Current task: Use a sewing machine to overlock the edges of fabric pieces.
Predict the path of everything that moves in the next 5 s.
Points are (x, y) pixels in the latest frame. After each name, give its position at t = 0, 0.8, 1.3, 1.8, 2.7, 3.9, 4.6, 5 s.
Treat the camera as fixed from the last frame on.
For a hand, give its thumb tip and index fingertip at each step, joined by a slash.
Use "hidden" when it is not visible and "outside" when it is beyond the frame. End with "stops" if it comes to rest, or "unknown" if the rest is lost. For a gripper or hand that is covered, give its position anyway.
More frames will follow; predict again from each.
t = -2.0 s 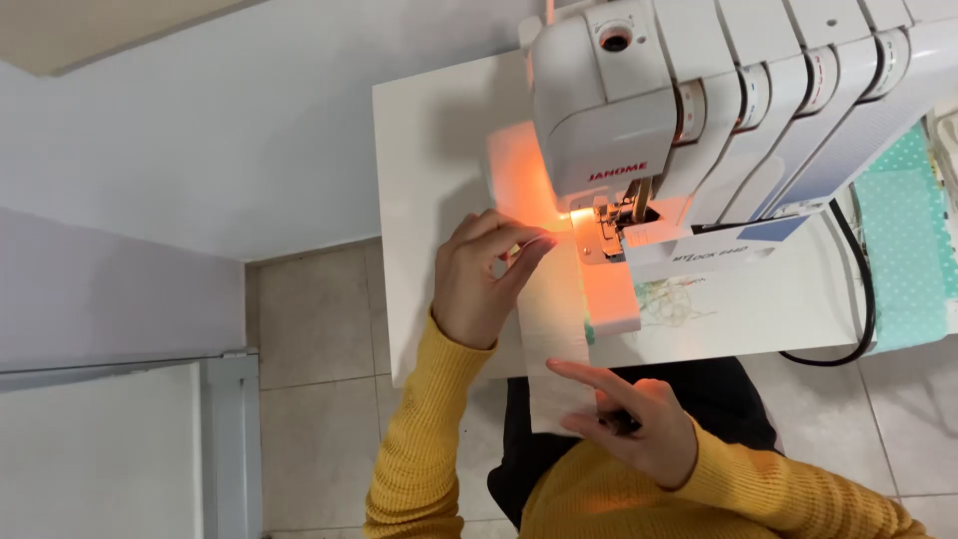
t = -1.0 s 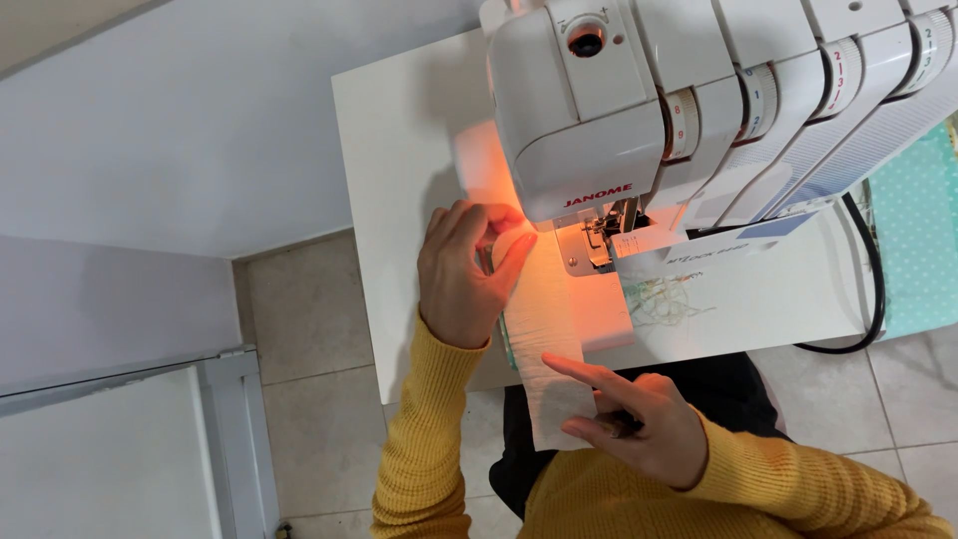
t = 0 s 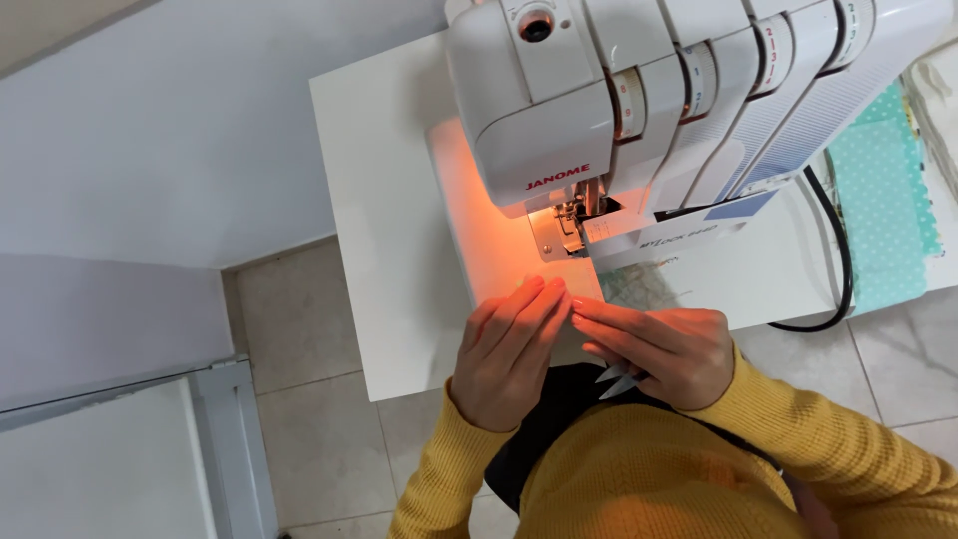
cream and mint layered fabric strip: (566, 317) (574, 315) (577, 308) (565, 327) (571, 358) (573, 333) (569, 322) (565, 313)
black thread snips: (623, 380) (618, 295) (616, 291) (656, 375) (664, 424) (641, 458) (644, 445) (645, 438)
left hand: (540, 328)/(558, 297) (564, 349)/(559, 295) (568, 330)/(555, 273) (487, 378)/(487, 354) (555, 357)/(561, 305) (576, 340)/(562, 277) (571, 328)/(546, 261) (558, 309)/(538, 250)
right hand: (605, 340)/(590, 320) (616, 268)/(626, 249) (623, 258)/(612, 238) (622, 370)/(632, 343) (606, 429)/(602, 389) (606, 444)/(588, 412) (598, 434)/(584, 398) (599, 430)/(585, 390)

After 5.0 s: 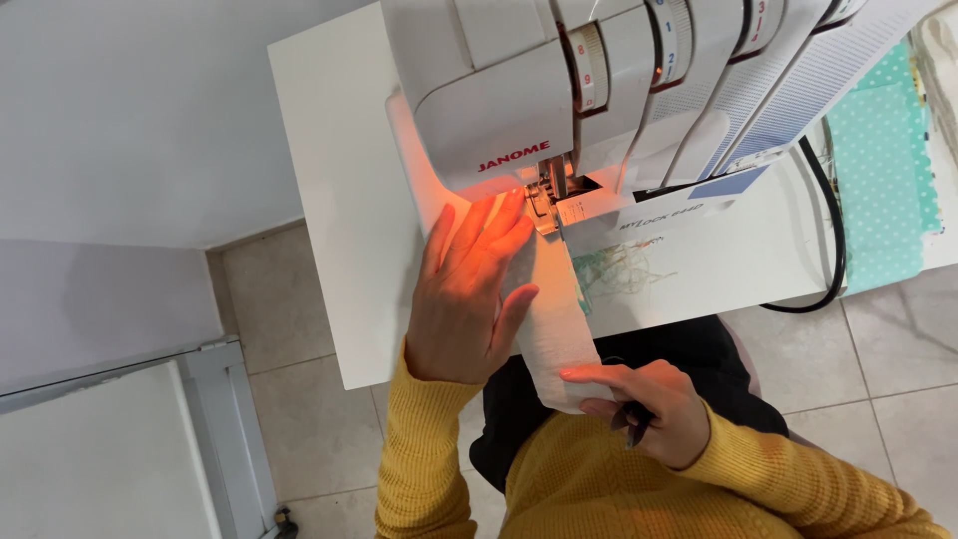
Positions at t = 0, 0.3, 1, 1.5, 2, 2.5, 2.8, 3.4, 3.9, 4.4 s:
cream and mint layered fabric strip: (551, 292) (547, 282) (542, 273) (549, 269) (549, 255) (544, 249) (541, 245) (534, 249) (527, 253) (525, 262)
black thread snips: (633, 419) (631, 413) (651, 403) (635, 392) (621, 388) (620, 375) (621, 372) (623, 352) (635, 347) (677, 365)
left hand: (542, 288)/(520, 225) (535, 274)/(517, 214) (496, 276)/(502, 225) (538, 312)/(545, 266) (536, 305)/(542, 257) (528, 295)/(531, 239) (525, 290)/(519, 228) (527, 314)/(505, 285) (557, 366)/(555, 339) (548, 343)/(551, 325)
right hand: (586, 411)/(572, 371) (587, 406)/(569, 365) (596, 390)/(575, 350) (586, 382)/(567, 341) (577, 377)/(562, 337) (574, 366)/(559, 324) (574, 362)/(558, 318) (577, 344)/(572, 300) (613, 359)/(594, 322) (608, 341)/(607, 324)

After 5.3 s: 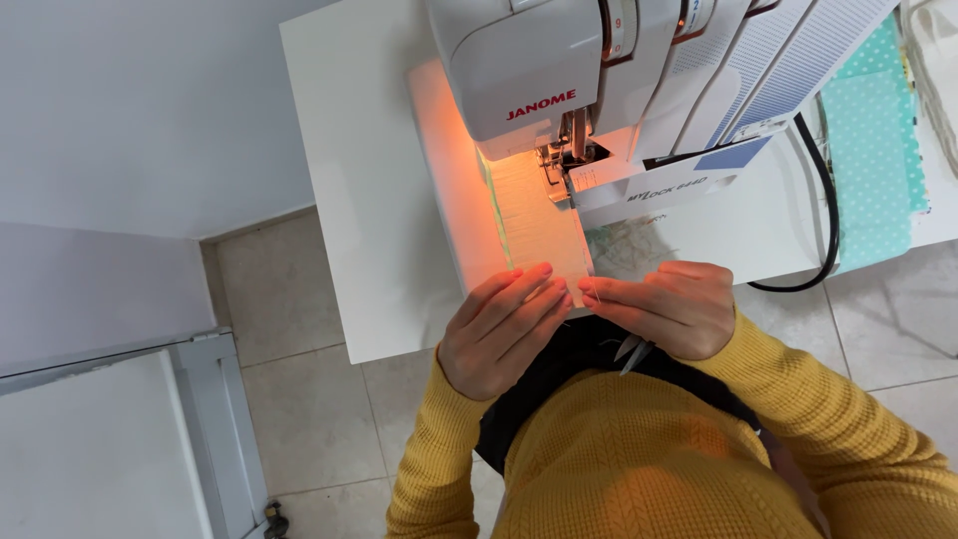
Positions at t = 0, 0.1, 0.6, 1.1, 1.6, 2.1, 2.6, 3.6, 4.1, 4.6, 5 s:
cream and mint layered fabric strip: (534, 216) (535, 216) (535, 210) (526, 202) (525, 190) (518, 176) (515, 169) (512, 168) (492, 164) (481, 158) (476, 157)
black thread snips: (635, 350) (635, 352) (621, 343) (618, 343) (618, 334) (614, 313) (611, 299) (613, 270) (664, 320) (677, 297) (676, 296)
left hand: (551, 318)/(562, 295) (551, 316)/(562, 294) (555, 318)/(549, 301) (559, 287)/(553, 269) (562, 309)/(554, 252) (555, 305)/(548, 232) (559, 298)/(544, 219) (552, 293)/(538, 210) (549, 268)/(536, 187) (545, 248)/(529, 175) (550, 236)/(535, 162)
right hand: (617, 308)/(596, 297) (619, 309)/(598, 299) (609, 297)/(595, 286) (616, 297)/(585, 287) (591, 291)/(582, 279) (580, 273)/(579, 253) (577, 273)/(579, 240) (580, 249)/(568, 208) (627, 282)/(664, 292) (648, 255)/(683, 278) (648, 255)/(678, 276)

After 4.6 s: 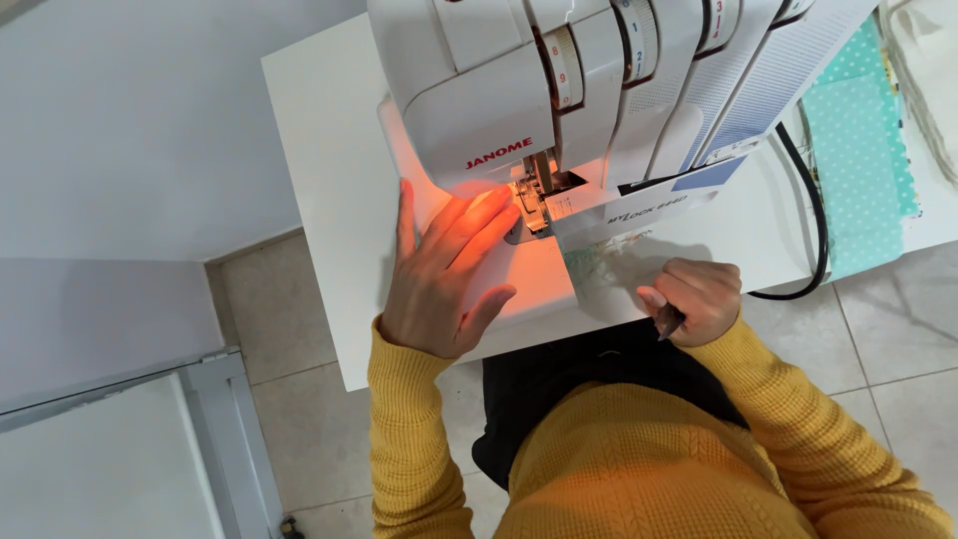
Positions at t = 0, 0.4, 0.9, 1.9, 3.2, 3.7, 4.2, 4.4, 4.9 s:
cream and mint layered fabric strip: (457, 198) (451, 198) (439, 188) (388, 110) (454, 265) (458, 289) (595, 431) (650, 429) (684, 329)
black thread snips: (668, 320) (667, 319) (619, 285) (644, 316) (499, 229) (490, 225) (692, 401) (768, 393) (771, 308)
left hand: (524, 286)/(506, 211) (529, 273)/(511, 199) (517, 247)/(494, 182) (460, 170)/(471, 118) (427, 233)/(408, 241) (444, 264)/(422, 271) (579, 443)/(568, 433) (616, 426)/(609, 417) (608, 328)/(602, 330)
right hand: (637, 278)/(674, 300) (637, 278)/(669, 298) (597, 255)/(588, 217) (644, 313)/(623, 279) (520, 239)/(526, 223) (513, 248)/(527, 228) (646, 401)/(645, 393) (724, 387)/(725, 384) (748, 303)/(761, 294)

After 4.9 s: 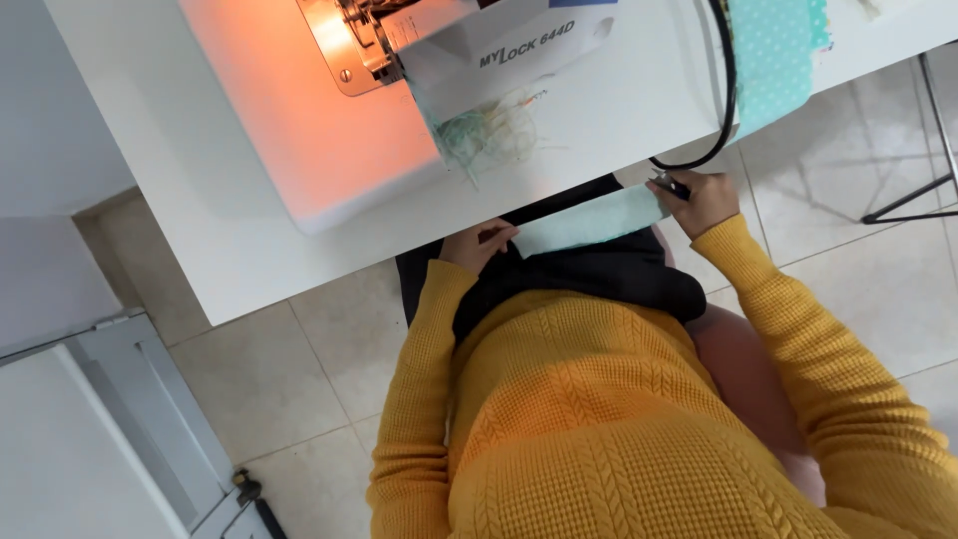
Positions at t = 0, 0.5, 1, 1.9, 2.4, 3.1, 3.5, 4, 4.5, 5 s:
cream and mint layered fabric strip: (590, 222) (581, 211) (581, 213) (550, 226) (561, 225) (600, 230) (871, 105) outside outside outside
black thread snips: (672, 187) (540, 234) (511, 228) (574, 196) (574, 194) (615, 220) outside outside outside outside
left hand: (513, 230)/(509, 235) (487, 225)/(487, 215) (491, 232)/(484, 225) (484, 193)/(513, 159) (507, 197)/(499, 182) (592, 233)/(584, 229) (854, 76)/(844, 68) outside outside outside
right hand: (650, 185)/(662, 175) (535, 241)/(555, 220) (515, 236)/(530, 227) (569, 208)/(562, 186) (573, 203)/(570, 185) (604, 238)/(592, 219) outside outside outside outside

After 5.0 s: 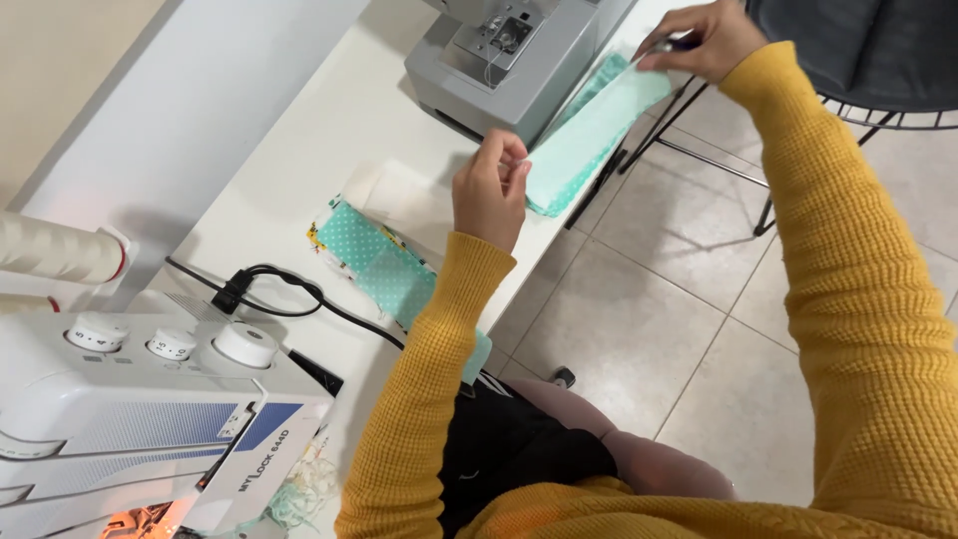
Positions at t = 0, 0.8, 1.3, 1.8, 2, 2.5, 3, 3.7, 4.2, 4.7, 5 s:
cream and mint layered fabric strip: (596, 132) (592, 163) (592, 163) (592, 163) (592, 163) (592, 163) (592, 163) (592, 163) (592, 163) (592, 163) hidden
black thread snips: (674, 43) (430, 266) (409, 291) outside outside (441, 460) (535, 237) (540, 248) (535, 242) outside outside
mint polka-dot fabric strip: (404, 287) (404, 287) (439, 358) outside outside outside outside stops
cream fabric strip: (407, 207) (407, 207) (407, 207) (407, 207) (407, 207) (407, 207) (407, 207) (407, 207) (455, 245) outside outside
left hand: (529, 161)/(520, 156) outside/(713, 536) (559, 513)/(551, 483) outside outside outside outside outside outside outside outside
right hand: (641, 68)/(639, 57) (421, 282)/(412, 267) (406, 325)/(401, 305) outside outside outside (514, 238)/(517, 231) (524, 248)/(507, 244) (505, 230)/(497, 226) outside outside

